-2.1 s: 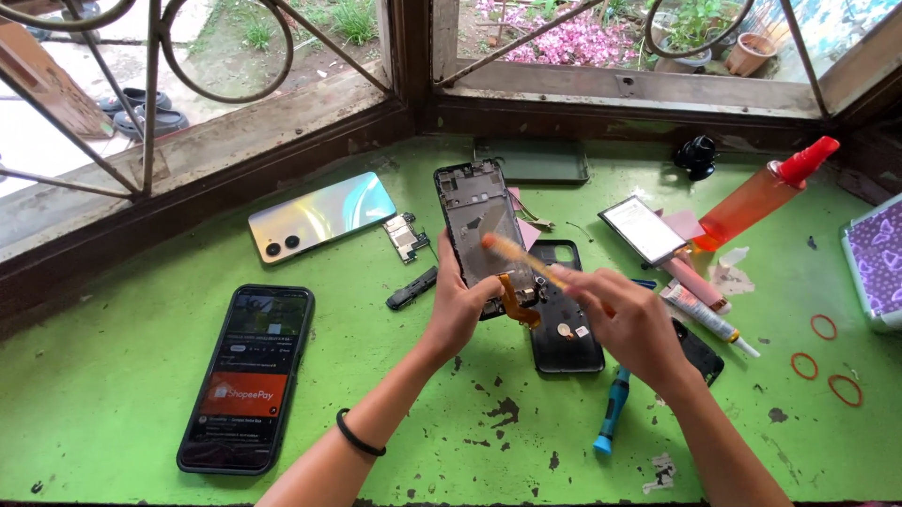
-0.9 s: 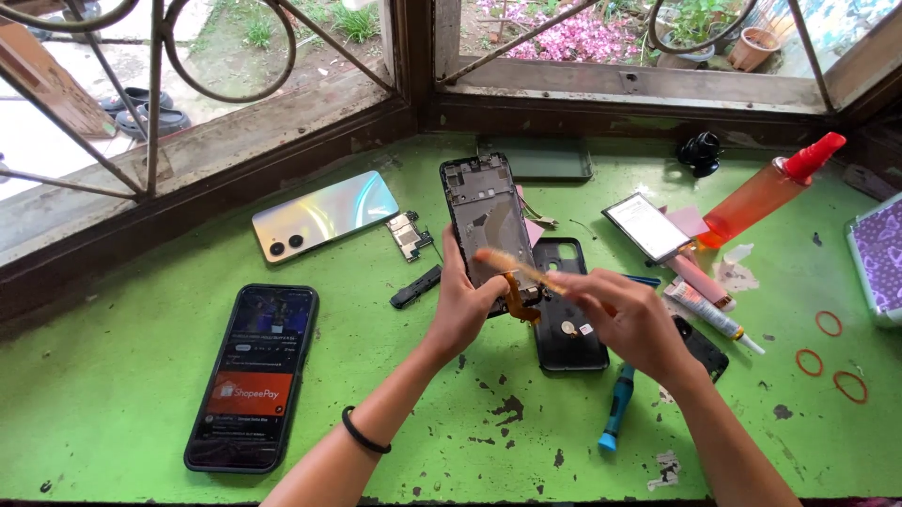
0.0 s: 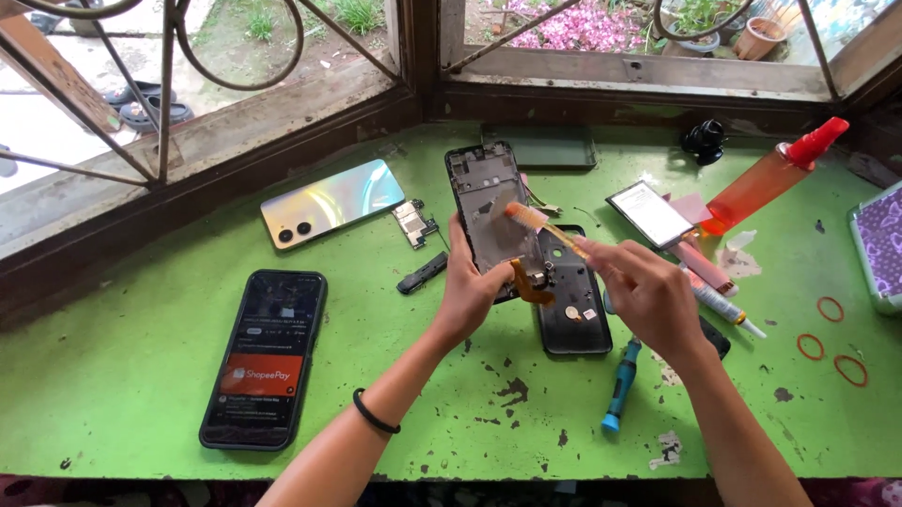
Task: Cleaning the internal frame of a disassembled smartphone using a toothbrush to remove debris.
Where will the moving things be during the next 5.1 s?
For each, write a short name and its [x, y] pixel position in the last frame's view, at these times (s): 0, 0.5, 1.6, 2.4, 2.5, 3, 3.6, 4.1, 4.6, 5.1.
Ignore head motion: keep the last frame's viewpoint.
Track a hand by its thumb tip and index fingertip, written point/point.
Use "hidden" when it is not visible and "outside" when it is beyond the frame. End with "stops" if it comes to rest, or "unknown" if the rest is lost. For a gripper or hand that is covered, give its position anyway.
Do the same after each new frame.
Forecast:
disassembled smartphone frame: [495, 221] [493, 223] [496, 228] [498, 227] [503, 228] [521, 240] [521, 240] [531, 246] stops
orange toothbrush: [567, 242] [546, 273] [544, 274] [546, 262] [565, 241] [558, 259] [555, 267] [565, 248] [574, 243] [579, 235]
left hand: [488, 282]/[468, 220] [488, 279]/[469, 219] [497, 280]/[478, 220] [497, 284]/[479, 225] [498, 284]/[481, 224] [518, 289]/[513, 227] [521, 285]/[515, 224] [532, 294]/[523, 228] [540, 300]/[533, 235] [536, 297]/[533, 234]
right hand: [593, 266]/[576, 253] [570, 287]/[552, 274] [568, 292]/[551, 278] [571, 283]/[556, 268] [589, 266]/[576, 252] [577, 281]/[567, 272] [583, 282]/[568, 275] [592, 270]/[578, 259] [594, 265]/[583, 250] [600, 261]/[589, 249]

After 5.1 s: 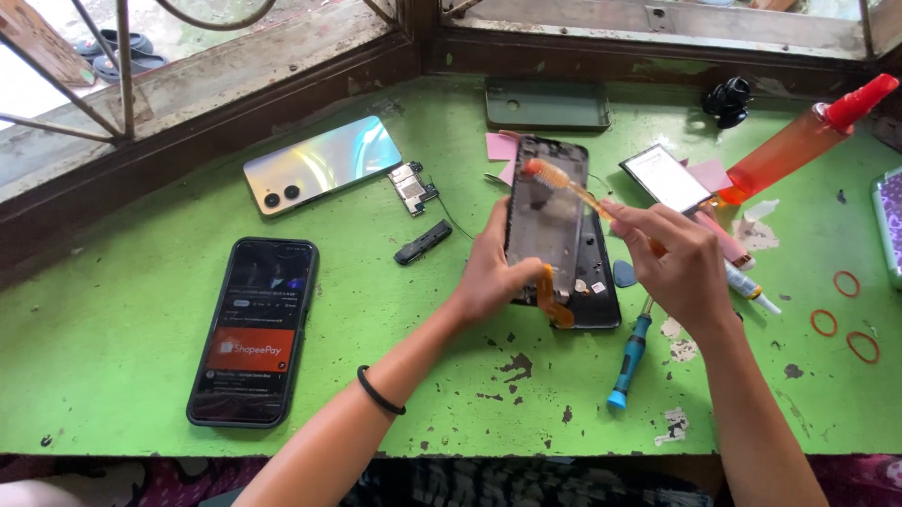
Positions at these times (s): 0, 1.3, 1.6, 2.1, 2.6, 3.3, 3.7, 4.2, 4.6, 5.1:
disassembled smartphone frame: [545, 218] [510, 196] [492, 185] [496, 189] [502, 195] [491, 188] [503, 194] [500, 194] [517, 208] [509, 190]
orange toothbrush: [592, 203] [599, 207] [588, 222] [585, 223] [587, 213] [582, 239] [585, 232] [582, 239] [612, 190] [415, 218]
left hand: [544, 270]/[543, 201] [520, 234]/[494, 175] [509, 224]/[483, 172] [513, 228]/[486, 174] [514, 232]/[492, 173] [505, 222]/[481, 175] [514, 232]/[495, 180] [516, 224]/[493, 180] [526, 247]/[502, 183] [532, 224]/[504, 197]
right hand: [613, 232]/[603, 218] [624, 230]/[613, 214] [618, 246]/[603, 225] [615, 246]/[598, 225] [615, 240]/[603, 219] [604, 258]/[586, 232] [613, 257]/[596, 233] [605, 258]/[591, 237] [604, 223]/[616, 184] [438, 298]/[447, 236]

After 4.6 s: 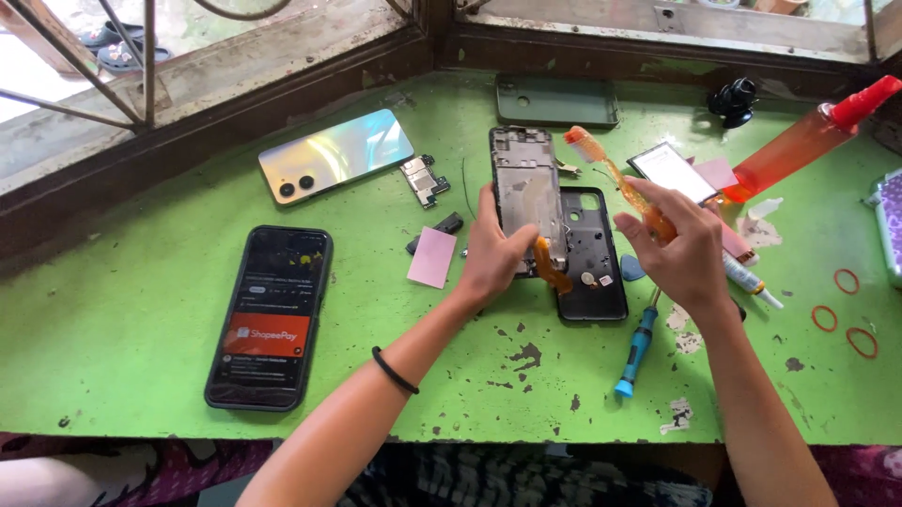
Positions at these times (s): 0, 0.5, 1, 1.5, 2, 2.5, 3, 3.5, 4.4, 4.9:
disassembled smartphone frame: [528, 201] [521, 184] [517, 189] [503, 197] [502, 195] [508, 192] [530, 192] [536, 191] [554, 205] [553, 209]
orange toothbrush: [622, 184] [427, 211] [415, 209] [537, 106] [561, 119] [547, 135] [614, 168] [576, 222] [610, 168] [596, 183]
pink paper square: [431, 256] [431, 256] [432, 246] [510, 135] [516, 135] stops
left hand: [537, 240]/[513, 177] [543, 217]/[515, 191] [564, 223]/[527, 191] [541, 217]/[498, 190] [528, 219]/[488, 186] [527, 226]/[497, 182] [522, 239]/[502, 179] [533, 247]/[526, 184] [550, 254]/[539, 180] [543, 253]/[545, 191]
right hand: [614, 216]/[626, 178] [448, 289]/[457, 230] [445, 225]/[444, 224] [529, 131]/[532, 128] [561, 144]/[563, 141] [548, 152]/[554, 140] [623, 193]/[624, 160] [601, 230]/[592, 221] [633, 188]/[633, 179] [613, 200]/[612, 194]

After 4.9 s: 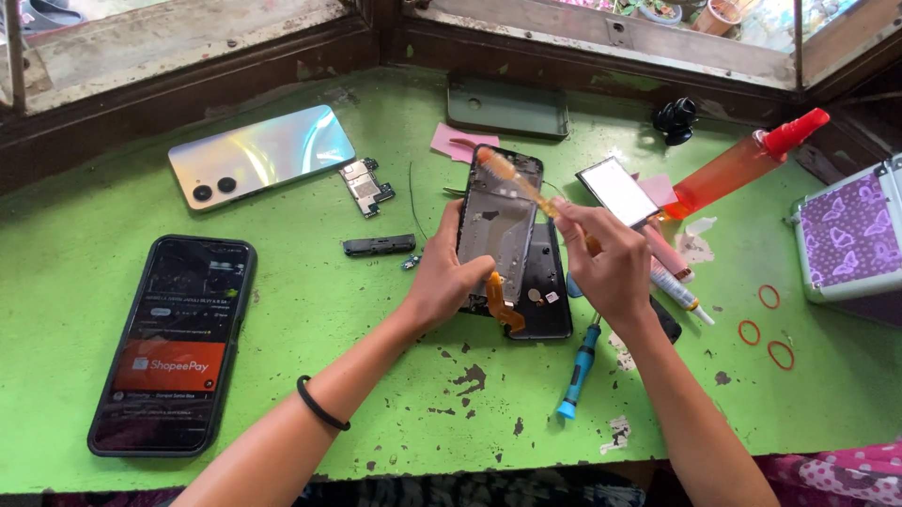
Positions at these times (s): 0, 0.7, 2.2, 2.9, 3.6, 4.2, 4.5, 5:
disassembled smartphone frame: [498, 228] [497, 229] [495, 231] [474, 208] [456, 195] [394, 174] stops
orange toothbrush: [541, 201] [550, 191] [536, 210] [593, 173] [545, 219] [541, 222] [526, 227] [512, 228]
left hand: [486, 274]/[489, 209] [487, 277]/[483, 209] [484, 271]/[483, 206] [468, 261]/[450, 193] [446, 199]/[437, 173] [399, 185]/[351, 189] [414, 193]/[361, 191] [409, 186]/[349, 199]
right hand: [557, 220]/[556, 213] [569, 213]/[567, 215] [558, 226]/[554, 227] [608, 198]/[607, 184] [569, 229]/[562, 221] [559, 234]/[551, 227] [547, 239]/[541, 239] [537, 243]/[531, 237]

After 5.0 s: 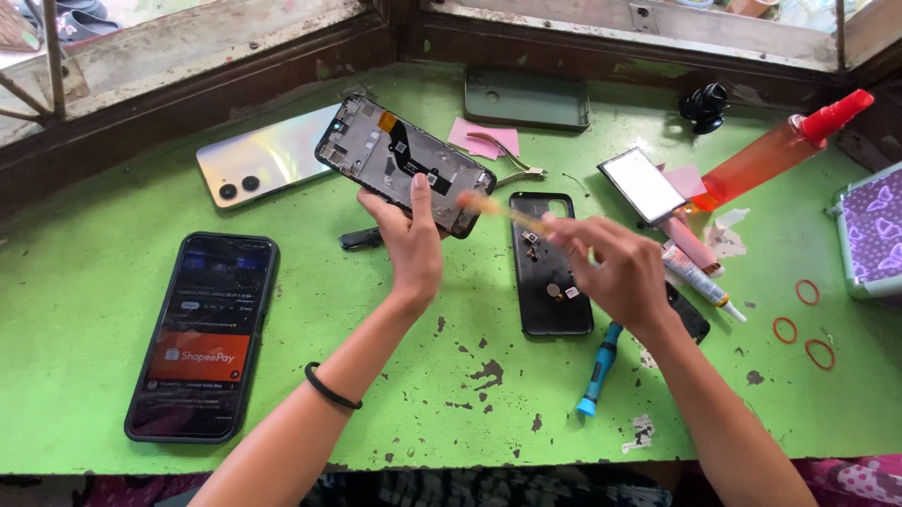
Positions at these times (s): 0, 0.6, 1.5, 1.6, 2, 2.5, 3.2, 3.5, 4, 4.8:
disassembled smartphone frame: [406, 165] [405, 169] [425, 176] [425, 179] [443, 178] [429, 179] [416, 177] stops
orange toothbrush: [528, 223] [528, 224] [556, 201] [559, 206] [548, 213] [556, 209] [536, 223] [525, 236] [545, 212] [551, 215]
left hand: [423, 182]/[365, 195] [415, 182]/[362, 200] [428, 182]/[376, 192] [426, 183]/[378, 192] [443, 185]/[395, 182] [433, 186]/[384, 189] [424, 187]/[373, 204] stops
right hand: [554, 238]/[548, 231] [558, 241]/[549, 233] [576, 218]/[572, 211] [581, 221]/[577, 216] [575, 222]/[568, 219] [575, 225]/[570, 217] [561, 236]/[549, 231] [555, 251]/[547, 245] [568, 227]/[559, 217] [574, 228]/[567, 220]

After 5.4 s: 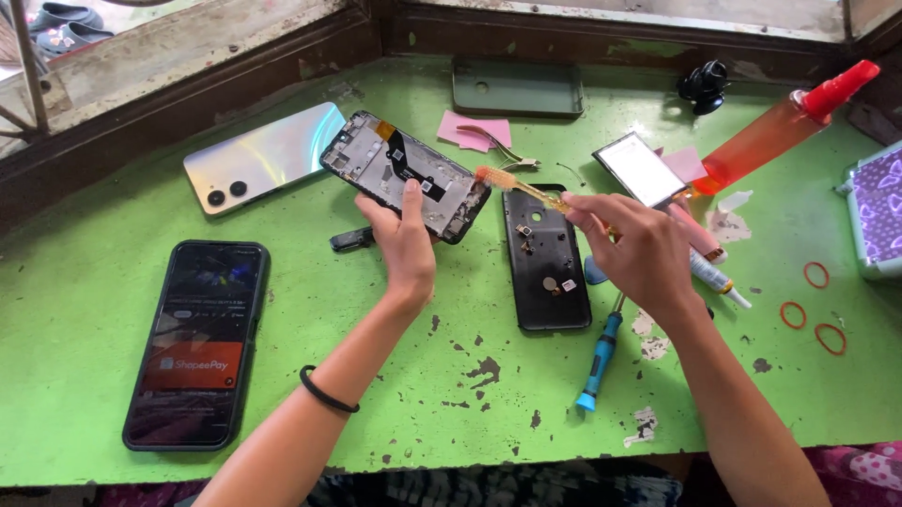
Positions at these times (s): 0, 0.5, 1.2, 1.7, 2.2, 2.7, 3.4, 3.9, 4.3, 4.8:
disassembled smartphone frame: [406, 176] [405, 176] [397, 174] [397, 172] [416, 160] [383, 156] [406, 157] [413, 162] [434, 175] [443, 172]
orange toothbrush: [547, 200] [522, 236] [518, 233] [508, 232] [518, 228] [526, 225] [553, 196] [530, 230] [560, 198] [550, 215]
left hand: [410, 184]/[362, 200] [411, 191]/[365, 200] [409, 189]/[358, 205] [418, 197]/[362, 208] [385, 180]/[384, 175] [378, 176]/[370, 174] [411, 180]/[388, 175] [414, 184]/[370, 185] [412, 170]/[386, 172] [460, 183]/[454, 155]
right hand: [572, 218]/[566, 210] [553, 243]/[544, 236] [552, 242]/[544, 239] [545, 240]/[529, 239] [552, 242]/[541, 238] [558, 234]/[549, 229] [577, 214]/[572, 206] [557, 245]/[549, 237] [579, 216]/[581, 206] [573, 229]/[572, 219]

